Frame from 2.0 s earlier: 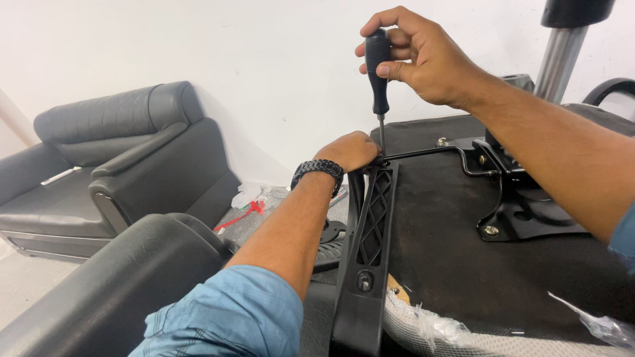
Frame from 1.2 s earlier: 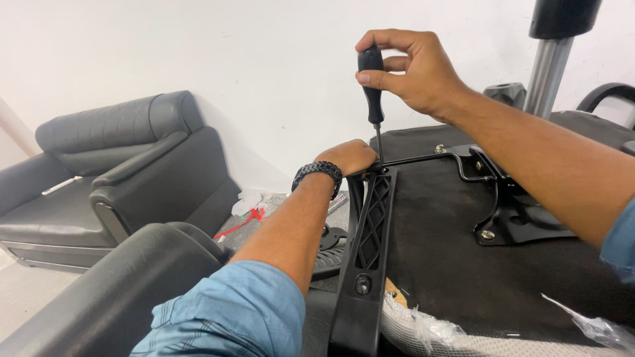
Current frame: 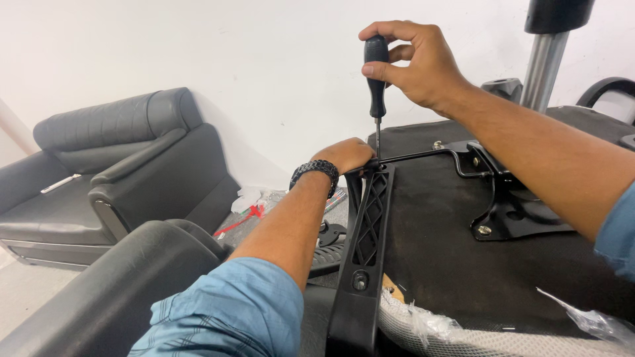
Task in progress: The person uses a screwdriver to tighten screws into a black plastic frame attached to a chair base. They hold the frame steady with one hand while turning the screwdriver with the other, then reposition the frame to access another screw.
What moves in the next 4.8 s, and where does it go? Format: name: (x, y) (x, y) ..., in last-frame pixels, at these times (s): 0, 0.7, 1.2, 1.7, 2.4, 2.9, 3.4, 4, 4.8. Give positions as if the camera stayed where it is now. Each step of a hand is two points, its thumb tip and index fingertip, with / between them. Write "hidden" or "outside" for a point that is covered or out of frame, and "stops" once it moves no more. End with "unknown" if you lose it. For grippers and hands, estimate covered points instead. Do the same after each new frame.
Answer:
right hand: (369, 72)/(364, 43) (373, 76)/(354, 45) (366, 83)/(368, 38) (364, 80)/(364, 36) (369, 81)/(352, 45) (365, 77)/(348, 56) (369, 73)/(350, 46) (359, 75)/(354, 54) (369, 75)/(352, 54)

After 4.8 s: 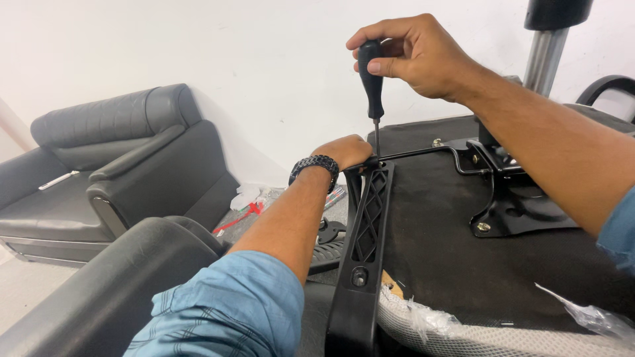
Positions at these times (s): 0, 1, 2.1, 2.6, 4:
left hand: (367, 153)/(363, 168) (370, 152)/(366, 170) (366, 152)/(365, 169) (367, 152)/(364, 169) (367, 149)/(372, 154)
right hand: (368, 69)/(352, 48) (375, 64)/(357, 43) (377, 66)/(359, 43) (370, 65)/(359, 38) (381, 53)/(368, 27)

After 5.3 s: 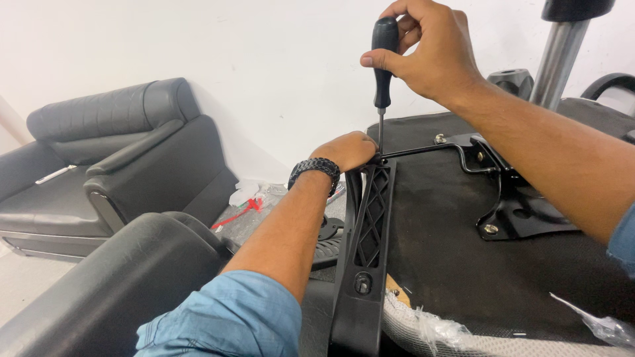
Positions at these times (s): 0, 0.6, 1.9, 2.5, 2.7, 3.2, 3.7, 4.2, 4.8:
right hand: (367, 58)/(385, 27) (363, 71)/(361, 28) (363, 60)/(363, 22) (365, 72)/(353, 37) (369, 67)/(352, 33) (377, 59)/(362, 28) (379, 63)/(365, 34) (373, 62)/(364, 31) (383, 55)/(366, 34)

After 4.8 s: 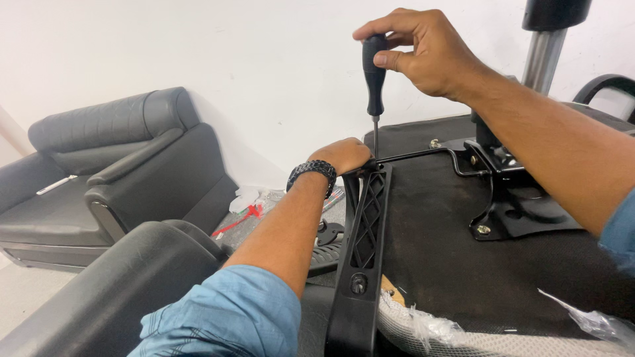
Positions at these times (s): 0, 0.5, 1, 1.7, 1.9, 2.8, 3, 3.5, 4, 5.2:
right hand: (377, 61)/(360, 41) (367, 59)/(369, 28) (367, 63)/(361, 38) (373, 57)/(361, 31) (372, 53)/(366, 27) (366, 61)/(351, 34) (366, 58)/(360, 35) (368, 62)/(368, 31) (364, 64)/(362, 33) (362, 59)/(359, 34)

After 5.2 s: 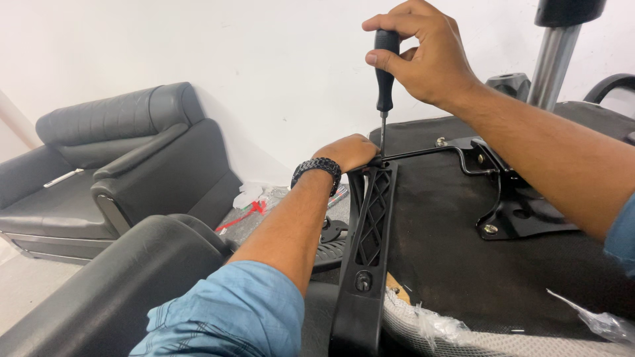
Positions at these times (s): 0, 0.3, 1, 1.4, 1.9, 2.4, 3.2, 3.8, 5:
left hand: (374, 150)/(369, 169) (376, 150)/(373, 166) (375, 148)/(381, 158) (371, 154)/(369, 168) (371, 153)/(369, 170) (372, 152)/(377, 165) (372, 153)/(369, 169) (371, 152)/(381, 160) (372, 152)/(372, 161)
right hand: (369, 56)/(366, 30) (366, 56)/(362, 31) (366, 56)/(364, 28) (370, 66)/(356, 34) (374, 52)/(363, 33) (374, 51)/(380, 28) (378, 48)/(363, 30) (370, 56)/(365, 32) (363, 66)/(363, 39)

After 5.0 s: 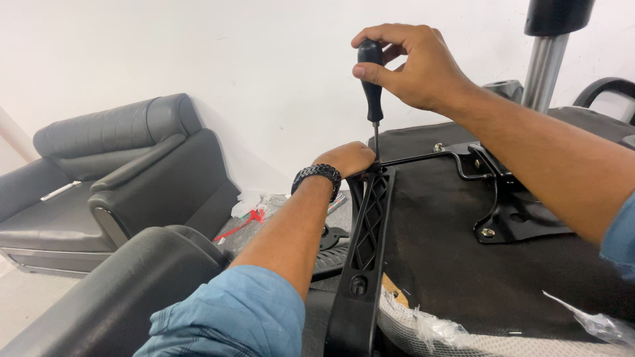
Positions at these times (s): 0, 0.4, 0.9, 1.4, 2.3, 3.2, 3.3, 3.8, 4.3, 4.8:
right hand: (357, 74)/(356, 48) (365, 55)/(365, 27) (363, 63)/(364, 33) (363, 66)/(369, 33) (370, 72)/(353, 49) (364, 83)/(354, 43) (365, 79)/(357, 39) (371, 83)/(352, 41) (368, 97)/(349, 57) (369, 83)/(350, 43)

